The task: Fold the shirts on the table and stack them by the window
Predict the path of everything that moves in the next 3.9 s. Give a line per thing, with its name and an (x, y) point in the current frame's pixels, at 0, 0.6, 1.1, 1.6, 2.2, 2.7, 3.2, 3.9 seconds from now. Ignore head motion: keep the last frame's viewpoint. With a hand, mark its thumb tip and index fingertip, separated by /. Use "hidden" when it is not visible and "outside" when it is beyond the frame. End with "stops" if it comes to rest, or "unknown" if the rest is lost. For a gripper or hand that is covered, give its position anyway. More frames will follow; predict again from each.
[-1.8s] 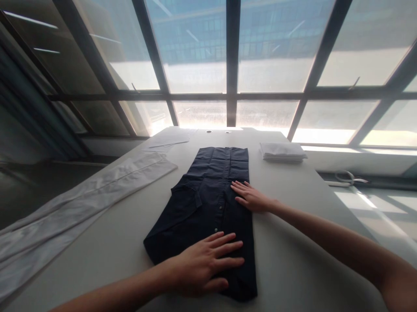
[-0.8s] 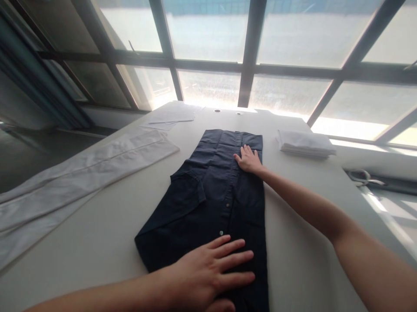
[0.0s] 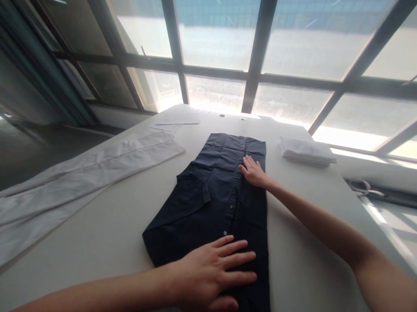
navy button-up shirt: (226, 184) (226, 184) (226, 184) (226, 184) (226, 184) (226, 184) (226, 184) (234, 173)
left hand: outside/(261, 281) outside/(262, 281) outside/(260, 280) (252, 235)/(264, 225) (234, 203)/(247, 194) (230, 198)/(239, 190) (189, 177)/(182, 174) unknown
right hand: (239, 165)/(241, 157) (247, 155)/(250, 149) (253, 152)/(252, 145) (242, 177)/(242, 168) (244, 180)/(241, 172) (234, 200)/(234, 184) stops

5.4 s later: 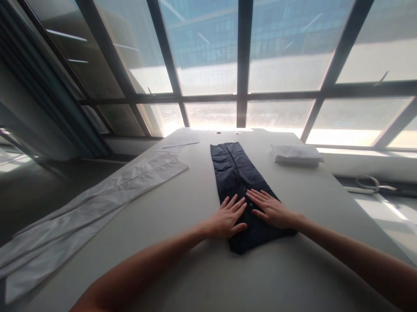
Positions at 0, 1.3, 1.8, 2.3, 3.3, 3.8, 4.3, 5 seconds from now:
navy button-up shirt: (241, 184) (265, 195) (264, 191) (263, 193) (263, 193) (263, 193) (260, 192) (251, 194)
left hand: (247, 227)/(250, 205) (201, 165)/(201, 167) (244, 189)/(251, 182) (245, 186)/(252, 181) (244, 175)/(248, 170) (235, 170)/(238, 164) (215, 166)/(216, 161) (202, 183)/(198, 175)
right hand: (252, 212)/(244, 195) (272, 223)/(267, 200) (263, 222)/(254, 204) (263, 237)/(251, 215) (259, 197)/(259, 184) (260, 198)/(258, 186) (260, 198)/(258, 186) (271, 202)/(259, 191)

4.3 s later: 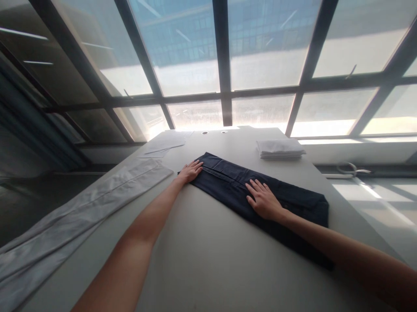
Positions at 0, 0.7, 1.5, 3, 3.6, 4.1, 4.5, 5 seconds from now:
navy button-up shirt: (248, 190) (239, 193) (239, 192) (239, 192) (243, 193) (233, 192) (229, 191) (224, 190)
left hand: (202, 168)/(203, 162) (189, 188)/(185, 180) (222, 176)/(221, 168) (253, 189)/(255, 180) (265, 194)/(266, 184) (260, 182)/(263, 178) (256, 180)/(257, 178) (250, 181)/(250, 171)
right hand: (248, 196)/(246, 184) (258, 199)/(247, 189) (244, 181)/(247, 172) (309, 176)/(308, 179) (309, 183)/(305, 182) (275, 170)/(276, 168) (263, 169)/(259, 166) (262, 178)/(262, 169)

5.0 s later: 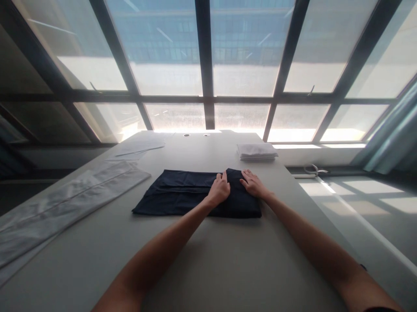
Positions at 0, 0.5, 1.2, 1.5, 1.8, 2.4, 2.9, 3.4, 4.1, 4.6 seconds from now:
navy button-up shirt: (205, 192) (203, 192) (204, 193) (206, 195) (206, 195) (206, 195) (206, 195) (208, 197) (212, 200) (221, 197)
left hand: (230, 183)/(230, 173) (237, 191)/(240, 181) (229, 183)/(233, 177) (228, 186)/(233, 182) (236, 192)/(237, 182) (217, 181)/(216, 175) (162, 188)/(157, 184) unknown
right hand: (241, 179)/(242, 172) (242, 206)/(243, 192) (240, 178)/(243, 172) (239, 178)/(241, 172) (237, 183)/(236, 176) stops

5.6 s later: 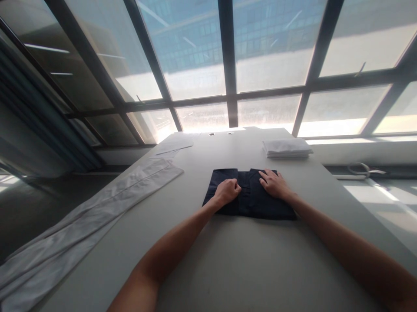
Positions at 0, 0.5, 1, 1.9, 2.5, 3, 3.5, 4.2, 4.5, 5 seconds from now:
navy button-up shirt: (248, 193) (248, 193) (248, 193) (245, 195) (241, 196) (244, 196) (244, 196) (246, 195) (246, 194) (237, 196)
left hand: (238, 186)/(238, 189) (234, 181)/(233, 177) (235, 184)/(233, 174) (239, 187)/(238, 178) (237, 188)/(234, 179) (239, 189)/(236, 180) (244, 196)/(246, 185) (244, 195)/(240, 182) (242, 193)/(242, 182) (240, 193)/(244, 185)
right hand: (261, 179)/(259, 172) (261, 179)/(260, 172) (258, 181)/(257, 173) (248, 186)/(249, 183) (244, 189)/(242, 178) (246, 185)/(244, 176) (250, 183)/(249, 175) (270, 180)/(275, 182) (270, 179)/(265, 174) (248, 171)/(248, 161)

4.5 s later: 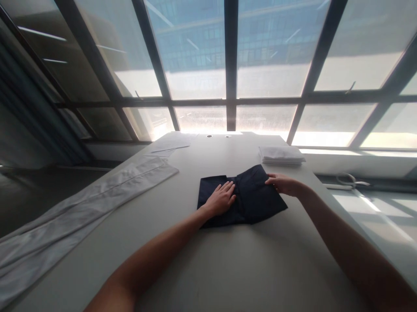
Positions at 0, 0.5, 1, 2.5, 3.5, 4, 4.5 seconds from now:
navy button-up shirt: (240, 198) (232, 199) (219, 201) (216, 202) (216, 201) (219, 201) (236, 189)
left hand: (236, 196)/(237, 186) (234, 196)/(238, 189) (209, 179)/(215, 187) (204, 189)/(204, 185) (209, 184)/(208, 177) (201, 180)/(203, 179) (212, 188)/(215, 180)
right hand: (264, 184)/(259, 179) (243, 175)/(244, 166) (206, 190)/(207, 179) (221, 189)/(220, 180) (227, 184)/(225, 177) (208, 231)/(196, 216) (264, 194)/(250, 193)

